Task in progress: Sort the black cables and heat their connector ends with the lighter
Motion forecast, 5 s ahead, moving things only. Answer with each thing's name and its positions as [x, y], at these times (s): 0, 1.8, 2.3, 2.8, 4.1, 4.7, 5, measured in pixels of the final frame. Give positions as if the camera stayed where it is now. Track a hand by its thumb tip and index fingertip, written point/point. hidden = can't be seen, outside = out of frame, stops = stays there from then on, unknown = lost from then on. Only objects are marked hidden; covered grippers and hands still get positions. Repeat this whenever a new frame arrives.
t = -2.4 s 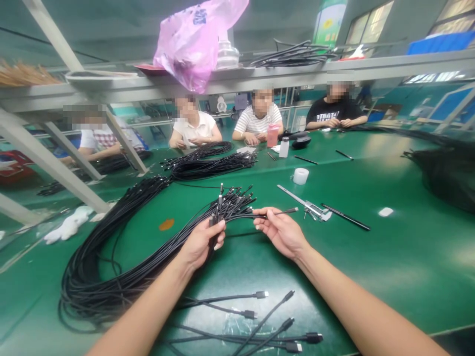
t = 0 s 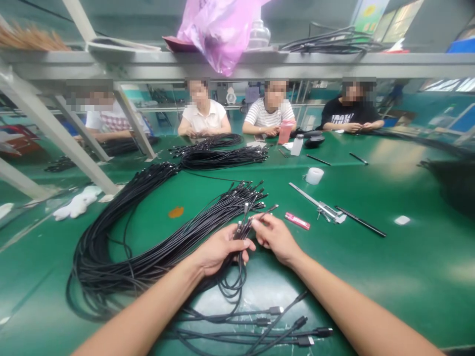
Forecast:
handful of black cables: [240, 240] [233, 237] [230, 240] [231, 239] [234, 231] stops
left hand: [254, 244]/[253, 235] [247, 235]/[241, 233] [247, 236]/[242, 238] [246, 238]/[242, 240] [247, 232]/[247, 227] [245, 233]/[247, 225] [244, 230]/[242, 225]

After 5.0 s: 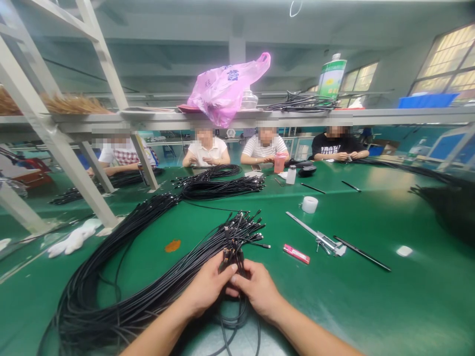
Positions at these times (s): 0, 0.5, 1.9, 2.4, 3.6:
handful of black cables: [232, 265] [232, 269] [224, 265] [222, 259] [248, 280]
left hand: [242, 266]/[241, 260] [238, 260]/[233, 267] [236, 255]/[231, 263] [234, 255]/[232, 259] [262, 287]/[257, 291]
right hand: [227, 275]/[229, 278] [237, 259]/[238, 266] [225, 277]/[227, 284] [236, 263]/[237, 270] [254, 244]/[245, 241]

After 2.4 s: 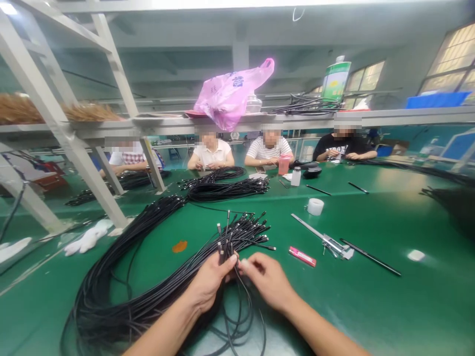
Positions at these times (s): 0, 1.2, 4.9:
handful of black cables: [228, 259] [254, 280] hidden
left hand: [240, 256]/[238, 259] [268, 287]/[262, 291] unknown
right hand: [242, 263]/[243, 270] [259, 245]/[250, 242] unknown

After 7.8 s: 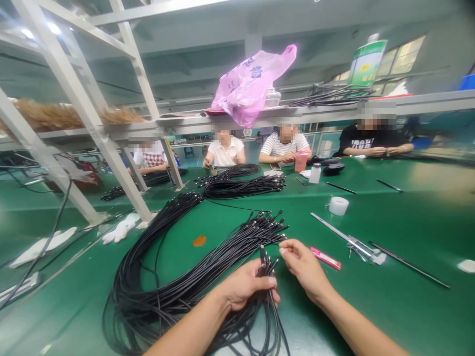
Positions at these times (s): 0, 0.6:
left hand: [281, 284]/[274, 273] [279, 295]/[274, 257]
right hand: [281, 248]/[282, 249] [266, 276]/[262, 270]

